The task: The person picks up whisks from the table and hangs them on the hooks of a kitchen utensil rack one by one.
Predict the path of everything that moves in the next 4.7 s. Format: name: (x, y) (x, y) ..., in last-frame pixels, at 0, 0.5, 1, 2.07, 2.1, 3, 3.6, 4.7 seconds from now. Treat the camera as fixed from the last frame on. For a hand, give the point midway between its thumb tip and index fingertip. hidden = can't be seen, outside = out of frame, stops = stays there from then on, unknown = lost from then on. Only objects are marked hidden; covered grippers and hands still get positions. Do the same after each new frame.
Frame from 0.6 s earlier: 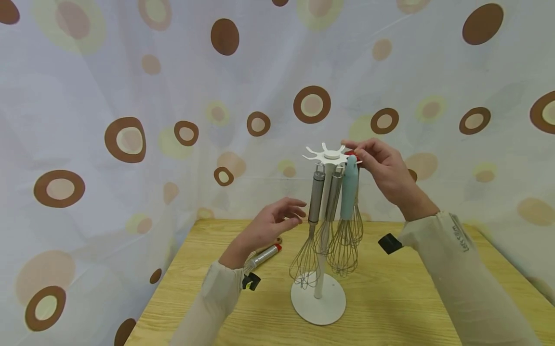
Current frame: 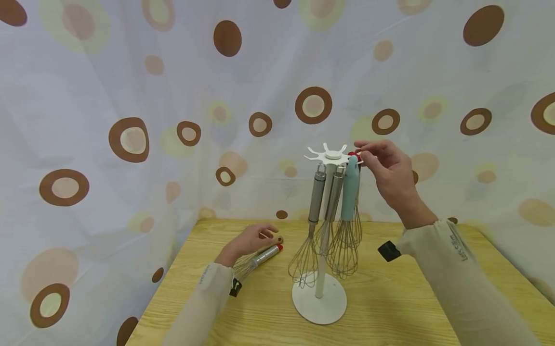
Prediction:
steel whisk with red cap: (255, 262) (268, 254) (267, 257) (265, 253) (266, 252) (277, 227) (286, 206) (301, 203)
left hand: (284, 234) (278, 246) (280, 246) (279, 244) (279, 243) (289, 208) (300, 189) (313, 188)

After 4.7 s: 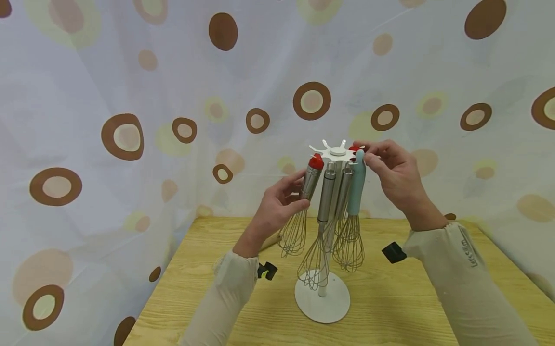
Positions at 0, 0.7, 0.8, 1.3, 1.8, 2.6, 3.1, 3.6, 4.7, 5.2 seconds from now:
steel whisk with red cap: (303, 204) (314, 212) stops
wooden-handled whisk: (265, 244) (265, 244) (265, 244) (265, 244) (265, 244) (258, 246) (261, 247) (262, 250) (264, 222) (276, 211)
left hand: (313, 185) (306, 193) (301, 196) (283, 223) (279, 231) (277, 240) (278, 241) (278, 243) (293, 206) (300, 189)

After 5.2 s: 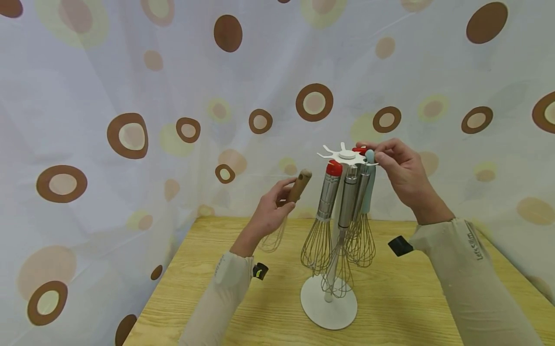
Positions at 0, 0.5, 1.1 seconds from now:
wooden-handled whisk: (286, 207) (293, 198) (299, 195)
left hand: (302, 189) (304, 177) (310, 171)

